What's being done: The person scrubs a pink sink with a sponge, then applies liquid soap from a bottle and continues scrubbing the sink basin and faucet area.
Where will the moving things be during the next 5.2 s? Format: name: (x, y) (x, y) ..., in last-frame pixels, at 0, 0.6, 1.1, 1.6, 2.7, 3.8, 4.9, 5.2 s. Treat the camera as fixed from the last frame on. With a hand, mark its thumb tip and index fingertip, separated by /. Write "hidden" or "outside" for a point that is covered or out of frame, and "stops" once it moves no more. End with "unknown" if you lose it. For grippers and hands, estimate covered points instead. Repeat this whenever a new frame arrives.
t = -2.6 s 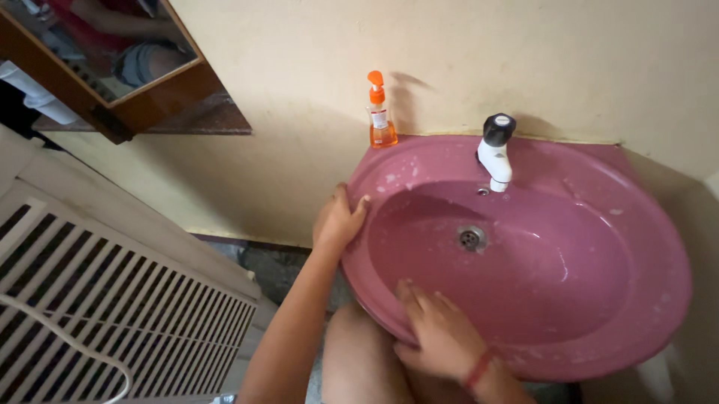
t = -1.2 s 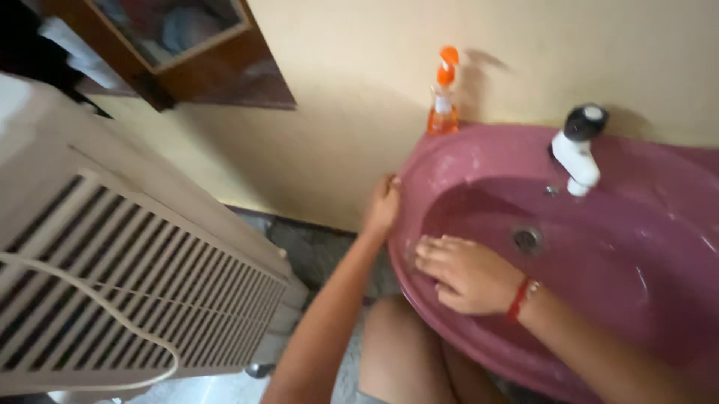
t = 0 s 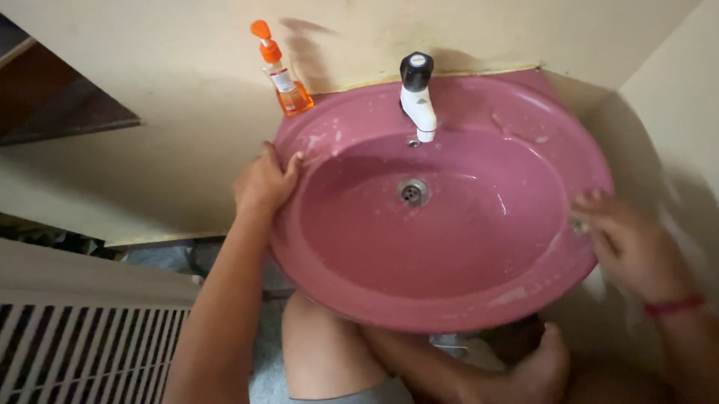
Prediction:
small green scrub sponge: (580, 221) (488, 139) (452, 117) hidden (390, 277) (381, 148) (372, 205) (408, 206)
left hand: (299, 155)/(271, 154) (291, 148)/(271, 149) (296, 153)/(269, 153) (295, 147)/(269, 152) (288, 145)/(267, 152) (280, 140)/(268, 153) stops
right hand: (594, 231)/(576, 211) (502, 151)/(491, 124) (445, 164)/(452, 109) (484, 191)/(466, 151) (411, 284)/(386, 281) (412, 171)/(380, 159) (390, 222)/(367, 209) (436, 225)/(414, 209)

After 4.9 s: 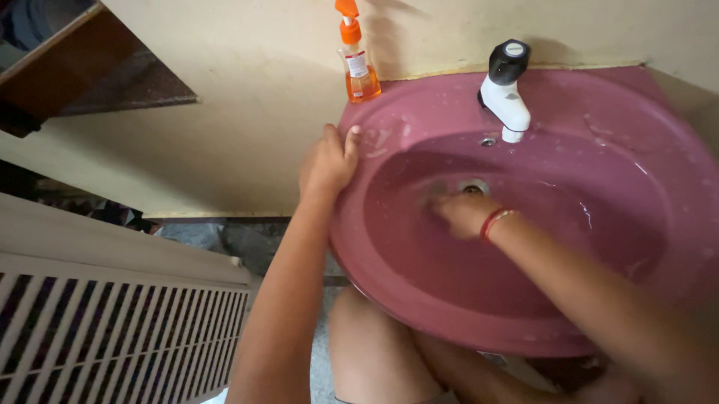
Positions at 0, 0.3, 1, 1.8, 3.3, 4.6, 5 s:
small green scrub sponge: (434, 204) (474, 209) (509, 315) (697, 279) (546, 126) (357, 175) (448, 155)
left hand: (355, 129)/(335, 140) (356, 128)/(337, 138) (357, 132)/(335, 138) (375, 144)/(342, 132) (338, 140)/(307, 130) (342, 122)/(333, 142) (351, 135)/(334, 150)
right hand: (453, 224)/(427, 207) (506, 233)/(480, 212) (520, 323)/(493, 297) outside/(682, 280) (552, 150)/(544, 134) (375, 207)/(365, 187) (437, 150)/(448, 108)

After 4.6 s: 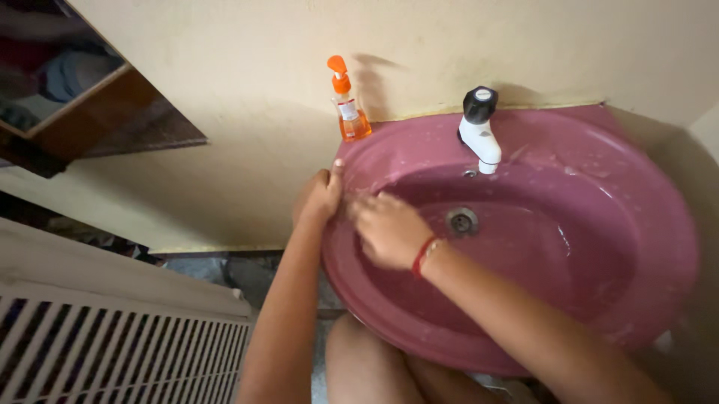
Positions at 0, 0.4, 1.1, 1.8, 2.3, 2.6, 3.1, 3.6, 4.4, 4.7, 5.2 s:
small green scrub sponge: (352, 208) (434, 188) (604, 147) (512, 331) (380, 263) (462, 241) (448, 236) (461, 229) (468, 229) (455, 243) (515, 288)
right hand: (369, 237)/(360, 219) (425, 183)/(432, 146) (600, 198)/(601, 148) (517, 397)/(512, 329) (390, 279)/(377, 261) (462, 265)/(455, 247) (458, 263)/(447, 238) (475, 249)/(461, 233) (475, 253)/(461, 231) (467, 265)/(448, 239) (525, 293)/(532, 290)

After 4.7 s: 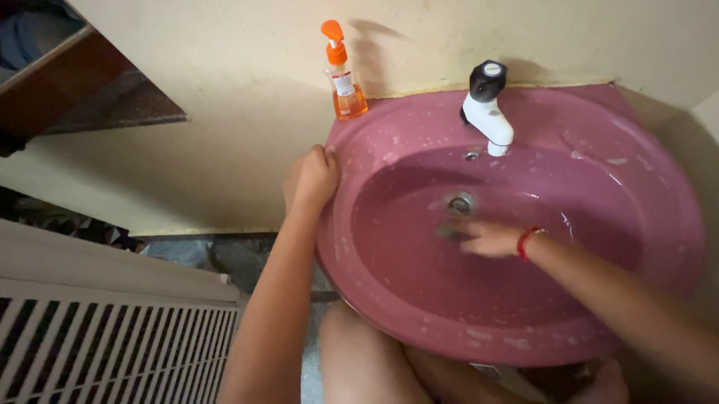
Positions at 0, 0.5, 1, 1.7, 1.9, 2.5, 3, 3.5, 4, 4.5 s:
small green scrub sponge: (449, 229) (513, 276) (397, 228) (448, 204) (449, 204) (449, 209) (431, 265) (536, 276) (556, 285) (607, 258)
right hand: (462, 252)/(443, 224) (524, 281)/(530, 278) (419, 263)/(398, 231) (469, 232)/(452, 199) (470, 234)/(451, 205) (452, 222)/(446, 210) (436, 265)/(427, 262) (536, 287)/(531, 281) (560, 287)/(552, 284) (635, 269)/(592, 257)

